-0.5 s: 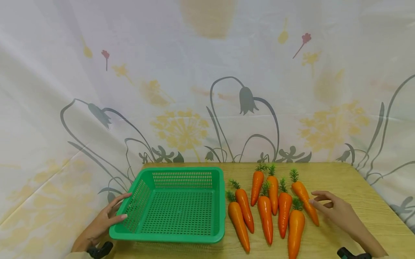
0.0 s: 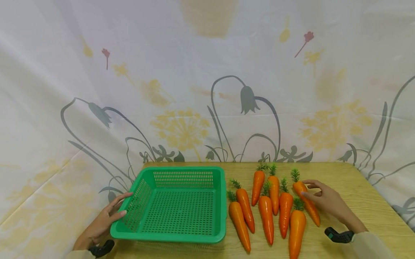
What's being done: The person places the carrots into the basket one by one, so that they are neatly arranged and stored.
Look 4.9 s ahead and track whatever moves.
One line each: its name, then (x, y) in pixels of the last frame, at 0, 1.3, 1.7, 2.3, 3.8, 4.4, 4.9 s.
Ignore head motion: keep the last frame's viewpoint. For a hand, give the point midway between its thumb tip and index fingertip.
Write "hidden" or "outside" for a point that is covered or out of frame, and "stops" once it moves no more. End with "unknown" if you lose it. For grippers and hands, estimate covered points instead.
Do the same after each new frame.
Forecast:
orange toy carrot: (307, 201) (312, 196) (312, 189) (290, 182) (211, 185) (182, 194) (163, 201)
right hand: (302, 187) (304, 180) (306, 172) (286, 165) (208, 167) (180, 178) (163, 187)

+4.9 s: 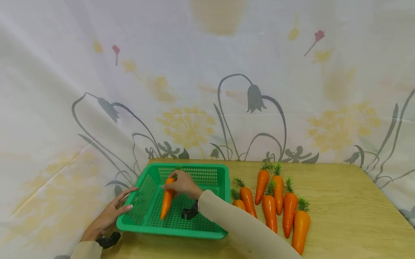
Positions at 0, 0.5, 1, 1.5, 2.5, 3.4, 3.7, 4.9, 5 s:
orange toy carrot: (168, 197) (161, 203) (153, 205) stops
right hand: (168, 183) (161, 189) (160, 191) (168, 176) (220, 164) (264, 176) (275, 185) (299, 211) (299, 212)

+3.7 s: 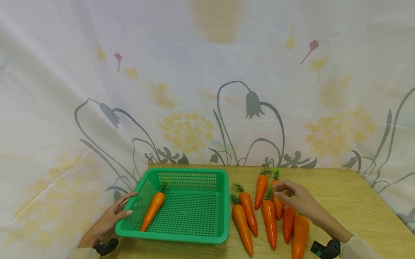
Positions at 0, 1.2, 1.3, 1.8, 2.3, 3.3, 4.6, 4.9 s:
orange toy carrot: (300, 237) (300, 237) (299, 237) (300, 236) (301, 237) (304, 231) (270, 201) (259, 198)
right hand: (274, 189) (298, 216) (298, 216) (297, 217) (296, 220) (302, 209) (269, 181) (259, 179)

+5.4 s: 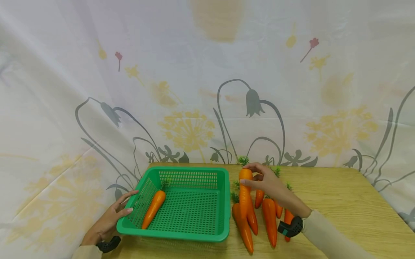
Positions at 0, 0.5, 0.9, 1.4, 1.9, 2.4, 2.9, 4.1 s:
orange toy carrot: (245, 194) (230, 193) (220, 193) (207, 193) (193, 195) (181, 197) (169, 205) (166, 211)
right hand: (244, 174) (229, 175) (218, 174) (206, 175) (192, 178) (182, 182) (170, 190) (172, 191)

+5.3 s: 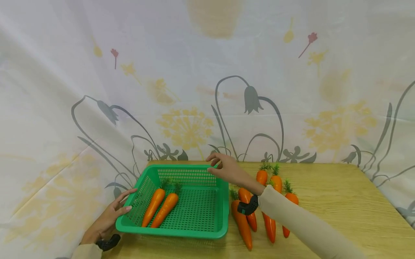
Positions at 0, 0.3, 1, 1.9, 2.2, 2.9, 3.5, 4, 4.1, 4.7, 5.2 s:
right hand: (208, 166) (221, 167) (256, 174) (292, 190) (295, 192) (289, 194) (287, 194) (290, 195) (291, 194) (291, 185) (285, 179)

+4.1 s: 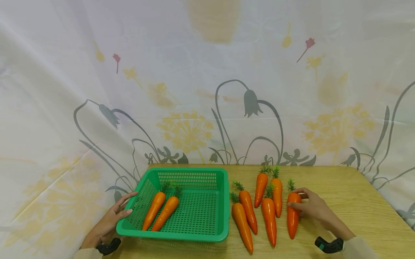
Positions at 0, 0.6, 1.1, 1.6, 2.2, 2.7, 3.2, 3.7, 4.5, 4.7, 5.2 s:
red-orange toy carrot: (293, 214) (293, 205) (287, 200) (276, 195) (259, 190) (244, 189) (228, 189) (215, 188) (194, 199) (189, 204) (183, 210)
right hand: (291, 197) (291, 187) (285, 182) (275, 176) (259, 174) (242, 172) (228, 172) (213, 171) (191, 183) (186, 189) (181, 198)

